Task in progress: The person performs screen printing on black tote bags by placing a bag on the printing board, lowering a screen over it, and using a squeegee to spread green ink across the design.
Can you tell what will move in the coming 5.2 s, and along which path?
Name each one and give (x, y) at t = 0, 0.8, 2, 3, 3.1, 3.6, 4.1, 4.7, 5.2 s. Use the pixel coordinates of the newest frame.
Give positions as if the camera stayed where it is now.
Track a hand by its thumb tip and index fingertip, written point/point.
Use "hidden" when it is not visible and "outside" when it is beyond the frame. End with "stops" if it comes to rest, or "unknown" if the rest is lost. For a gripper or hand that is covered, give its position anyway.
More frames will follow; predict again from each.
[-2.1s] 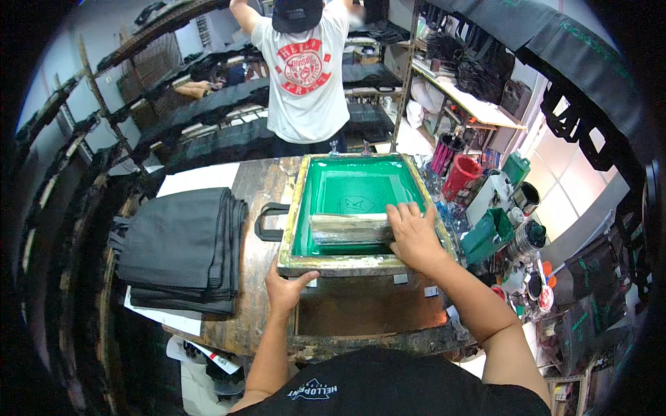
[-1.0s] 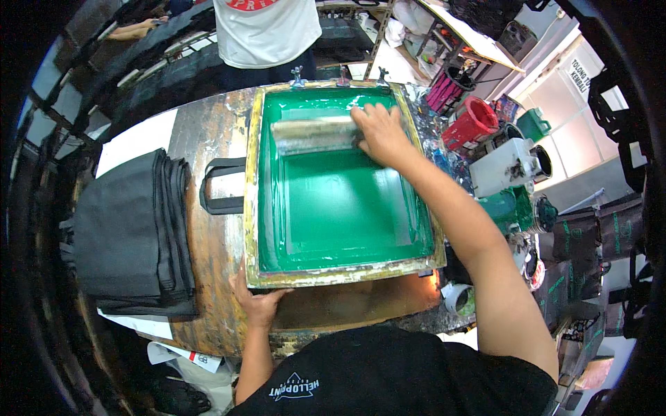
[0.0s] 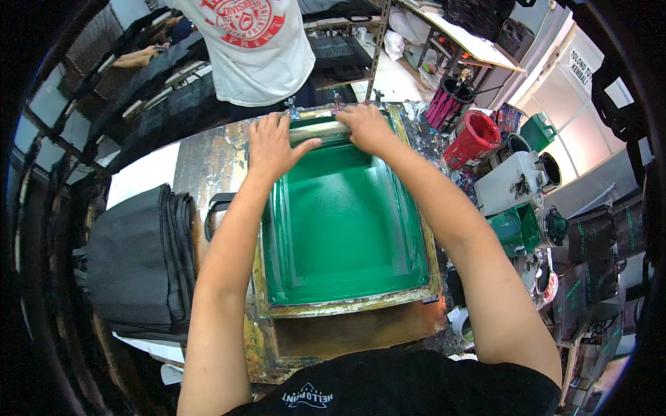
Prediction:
wooden squeegee: (317, 131) (335, 206) (337, 280) (312, 151) (310, 133) (293, 108) (304, 109) (286, 107) (302, 106)
screen printing frame with green ink: (341, 211) (341, 211) (341, 211) (331, 181) (331, 173) (321, 155) (325, 154) (316, 157) (325, 149)
black tote bag with green logo: (218, 208) (218, 208) (218, 208) (218, 208) (218, 208) (330, 220) (339, 224) (190, 247) hidden
left hand: (317, 142)/(287, 118) (326, 221)/(289, 215) (292, 313)/(255, 284) (224, 244)/(176, 220) (257, 251)/(209, 231) (267, 278)/(245, 273) (229, 227)/(223, 206) (107, 249)/(100, 242) (169, 312)/(149, 298)
right hand: (349, 131)/(340, 121) (374, 207)/(368, 194) (367, 286)/(353, 266) (332, 173)/(377, 122) (334, 156)/(380, 110) (312, 123)/(365, 81) (318, 130)/(367, 77) (316, 126)/(371, 78) (347, 122)/(390, 76)

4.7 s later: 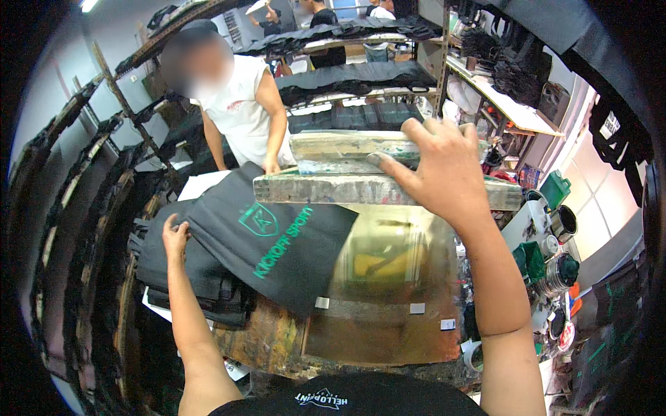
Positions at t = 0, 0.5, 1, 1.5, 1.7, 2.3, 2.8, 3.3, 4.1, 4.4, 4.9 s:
wooden squeegee: (369, 149) (377, 151) (378, 152) (375, 147) (375, 147) (378, 139) (374, 130) (373, 125) (374, 218) (369, 267) (369, 287)
screen printing frame with green ink: (380, 188) (378, 186) (382, 187) (385, 184) (387, 183) (386, 176) (394, 168) (396, 171) (388, 219) (385, 232) (389, 238)
black tote bag with green logo: (268, 237) (169, 114) (169, 114) (169, 114) (169, 114) (169, 114) (169, 114) (169, 114) hidden hidden hidden
plain black tote bag: (166, 260) (166, 260) (166, 260) (187, 227) (204, 255) (361, 247) (376, 245) (385, 241) (294, 232) stops
left hand: (183, 222)/(177, 216) (219, 291)/(205, 275) (219, 285)/(202, 266) (184, 247)/(180, 240) (226, 255)/(221, 246) (429, 265)/(417, 256) (426, 300)/(416, 260) (409, 316)/(403, 280) (310, 252)/(285, 220) (333, 307)/(308, 281) (337, 316)/(305, 286)
right hand: (383, 160)/(413, 140) (399, 162)/(423, 140) (401, 163)/(424, 143) (391, 156)/(420, 140) (388, 151)/(416, 136) (392, 146)/(419, 130) (387, 135)/(412, 111) (380, 122)/(410, 113) (393, 230)/(414, 199) (411, 280)/(403, 256) (410, 298)/(402, 276)

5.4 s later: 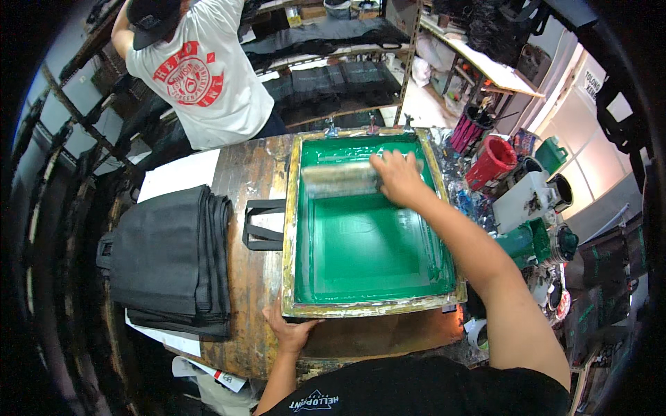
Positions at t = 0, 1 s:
wooden squeegee: (346, 179) (344, 146)
left hand: (325, 319)/(284, 290) (347, 163)/(318, 127)
right hand: (386, 177)/(374, 160) (371, 147)/(361, 137)

